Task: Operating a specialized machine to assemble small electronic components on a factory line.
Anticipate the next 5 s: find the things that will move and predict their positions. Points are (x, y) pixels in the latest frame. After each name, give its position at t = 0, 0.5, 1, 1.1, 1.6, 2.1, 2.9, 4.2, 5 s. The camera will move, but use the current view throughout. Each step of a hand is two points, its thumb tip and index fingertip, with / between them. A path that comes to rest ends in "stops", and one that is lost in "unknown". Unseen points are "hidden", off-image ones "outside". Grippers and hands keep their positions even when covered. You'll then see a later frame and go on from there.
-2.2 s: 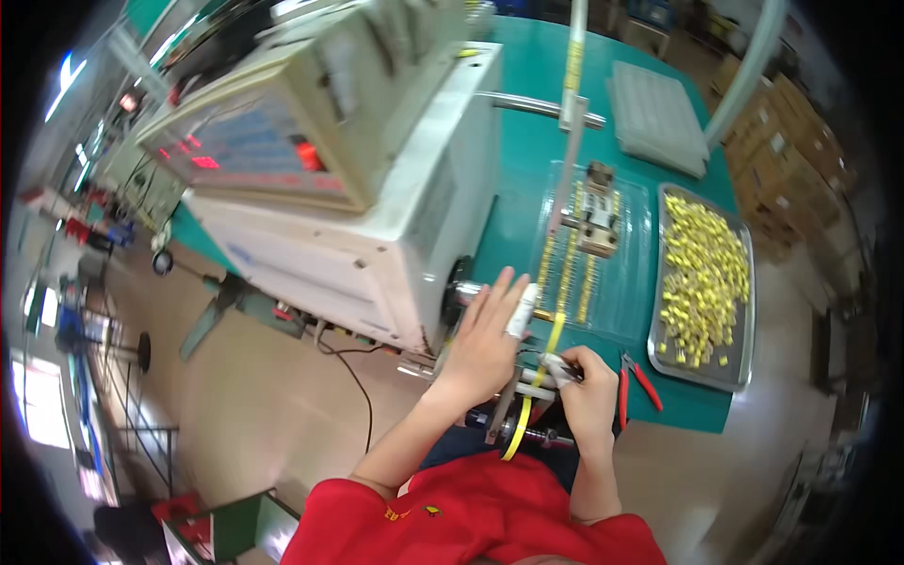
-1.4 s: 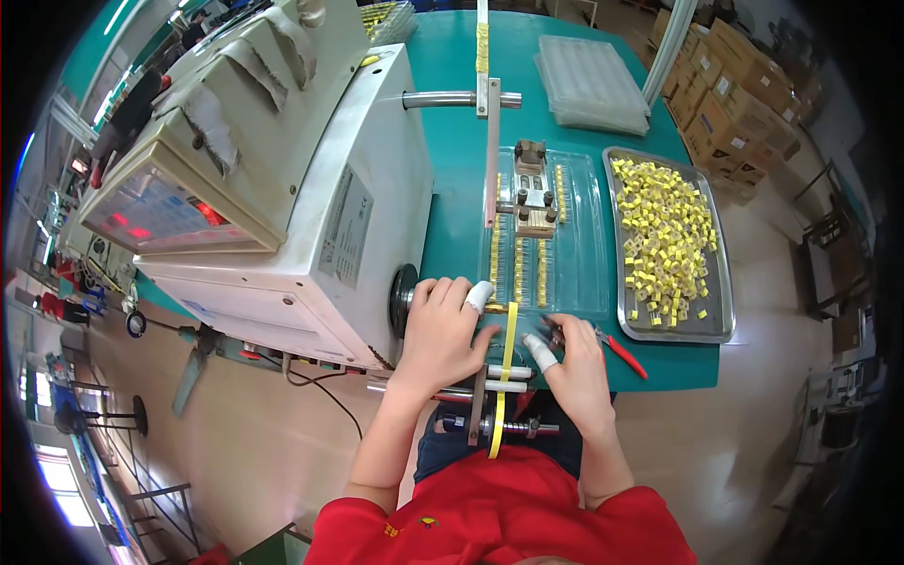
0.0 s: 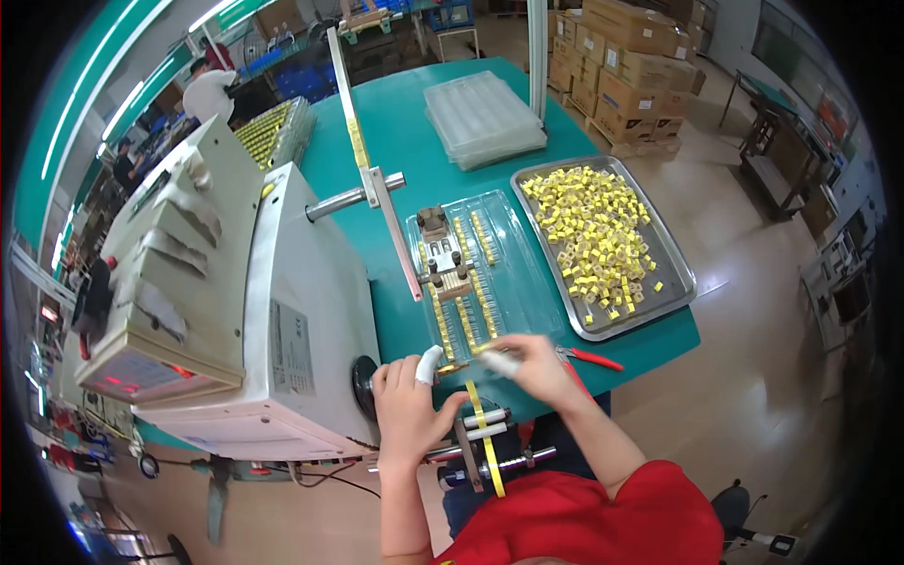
small black snips: hidden (545, 282) (488, 267) (492, 267) (506, 346) (505, 352) (500, 400) (500, 392) (513, 378)
left hand: (463, 393)/(436, 352) (457, 390)/(431, 350) (461, 388)/(435, 347) (462, 390)/(436, 349) (463, 392)/(436, 349) (461, 393)/(442, 351) (454, 385)/(438, 353) (433, 382)/(453, 357) (449, 394)/(448, 365)
right hand: (482, 356)/(479, 345) (549, 288)/(543, 264) (501, 264)/(494, 259) (505, 267)/(497, 256) (478, 365)/(474, 355) (469, 370)/(466, 361) (471, 400)/(473, 392) (481, 395)/(476, 383) (493, 372)/(484, 354)

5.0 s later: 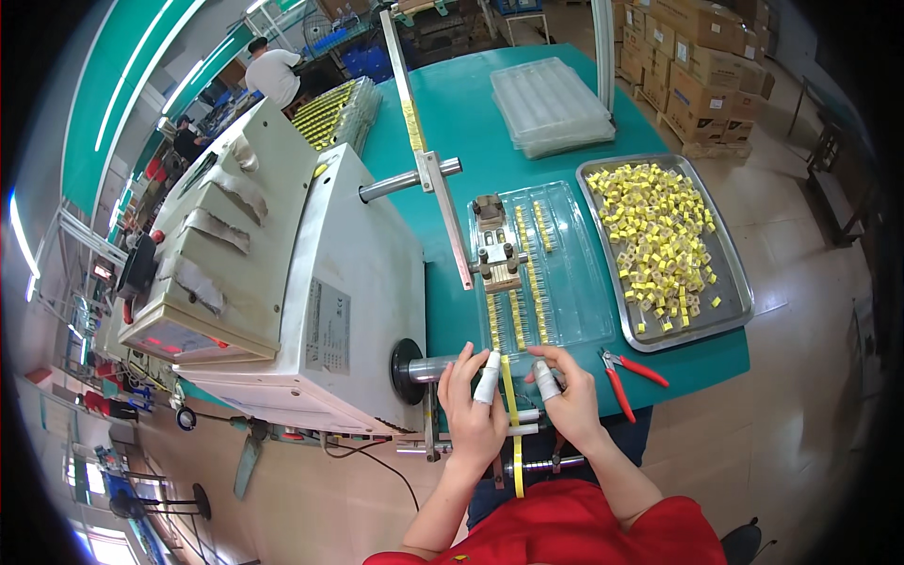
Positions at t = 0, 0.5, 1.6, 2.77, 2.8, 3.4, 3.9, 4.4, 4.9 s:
small black snips: (558, 379) (554, 379) (570, 367) (541, 389) (542, 389) (547, 398) (549, 381) (551, 378) (530, 358)
left hand: (491, 385)/(493, 356) (478, 390)/(503, 352) (491, 372)/(510, 346) (478, 368)/(477, 335) (478, 369)/(476, 336) (474, 373)/(469, 356) (471, 332)/(466, 339) (475, 319)/(470, 328) (503, 377)/(485, 340)
right hand: (539, 369)/(532, 349) (537, 374)/(528, 350) (553, 367)/(551, 357) (524, 391)/(537, 385) (523, 391)/(536, 385) (512, 400)/(523, 409) (513, 383)/(521, 395) (533, 375)/(536, 363) (549, 366)/(540, 348)

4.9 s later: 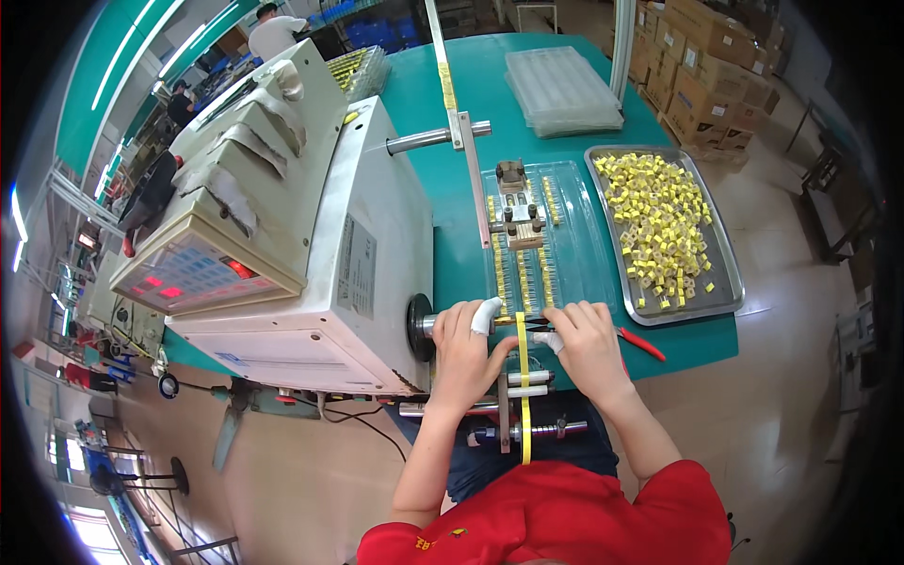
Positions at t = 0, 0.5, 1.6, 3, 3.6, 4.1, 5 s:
small black snips: (538, 323) (538, 319) (555, 316) (603, 252) (543, 185) (563, 236) (578, 295)
short row of yellow bobbins: (551, 201) (551, 201) (551, 201) (551, 201) (553, 218) (567, 273) (566, 266)
right hand: (555, 332)/(549, 313) (555, 329)/(549, 307) (524, 325)/(526, 315) (610, 255)/(600, 240) (549, 190)/(545, 186) (568, 250)/(566, 245) (591, 302)/(577, 288)

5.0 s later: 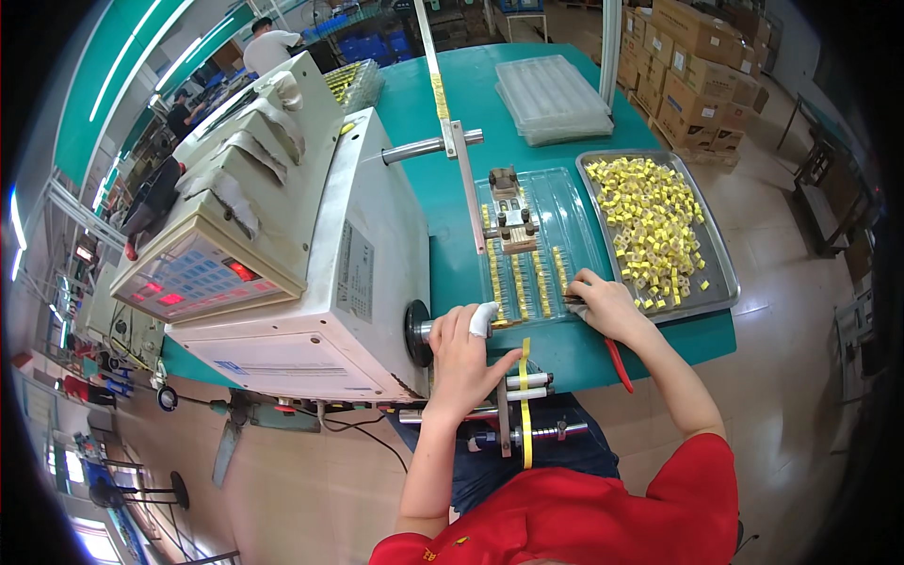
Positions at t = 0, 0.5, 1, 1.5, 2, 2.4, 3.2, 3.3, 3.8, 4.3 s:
small black snips: (573, 299) (558, 312) (551, 299) (551, 354) (554, 348) (558, 347) (548, 351) (550, 352) (547, 362) (547, 361)
right hand: (587, 305)/(573, 292) (534, 326)/(531, 308) (518, 328)/(517, 318) (524, 356)/(526, 353) (523, 341)/(522, 344) (523, 342)/(522, 346) (525, 342)/(530, 338) (527, 344)/(531, 338) (526, 356)/(529, 348) (523, 357)/(527, 347)

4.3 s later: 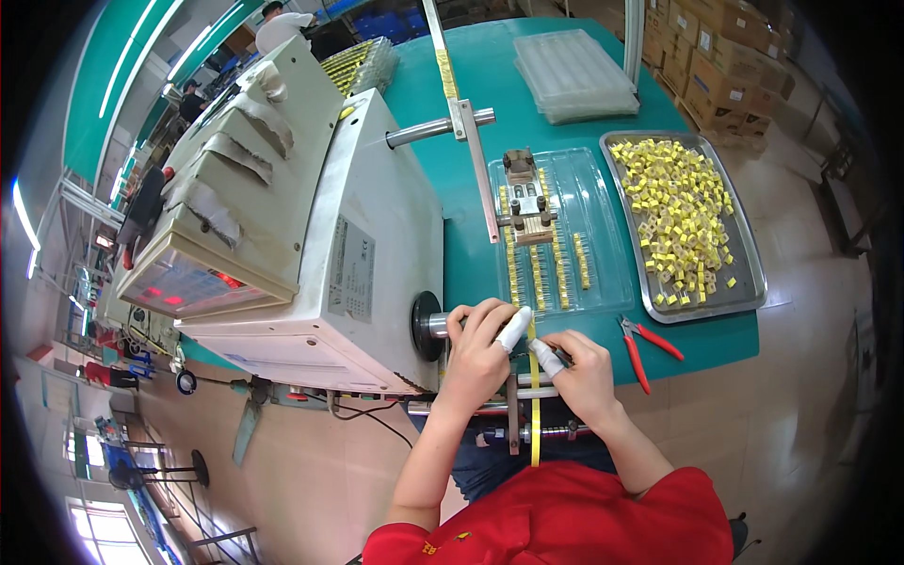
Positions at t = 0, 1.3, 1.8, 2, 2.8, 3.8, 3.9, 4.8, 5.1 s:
small black snips: (562, 357) (574, 330) (552, 319) (553, 316) (568, 307) (583, 279) (583, 281) (591, 300) (595, 297)
left hand: (500, 337)/(525, 310) (499, 328)/(498, 297) (523, 335)/(506, 302) (524, 335)/(507, 302) (529, 343)/(508, 299) (526, 341)/(507, 297) (528, 342)/(509, 296) (538, 342)/(525, 295) (540, 337)/(524, 291)
right hand: (537, 352)/(542, 342) (546, 334)/(557, 326) (572, 331)/(564, 312) (569, 329)/(564, 311) (532, 320)/(539, 312) (597, 289)/(589, 276) (598, 289)/(589, 277) (554, 313)/(555, 305) (558, 303)/(560, 296)

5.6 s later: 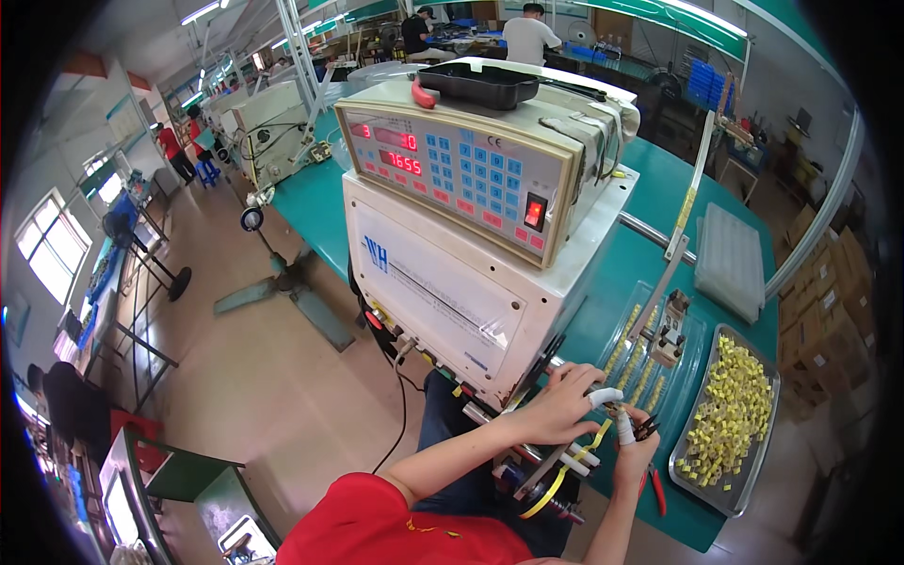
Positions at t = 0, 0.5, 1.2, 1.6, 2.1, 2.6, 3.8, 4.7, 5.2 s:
small black snips: (646, 427) (642, 423) (626, 446) (613, 450) (615, 446) (607, 446) (599, 443) (602, 439) (610, 440)
left hand: (593, 429)/(617, 391) (598, 421)/(616, 377) (598, 420)/(611, 380) (582, 402)/(603, 378) (577, 409)/(602, 394) (576, 405)/(612, 397) (574, 408)/(608, 399) (578, 399)/(600, 378) (574, 395)/(587, 381)
right hand: (620, 411)/(623, 406) (624, 407)/(628, 394) (604, 431)/(603, 437) (602, 431)/(600, 432) (598, 426)/(594, 429) (594, 424)/(596, 428) (587, 430)/(597, 432) (584, 429)/(598, 435) (590, 423)/(588, 437)

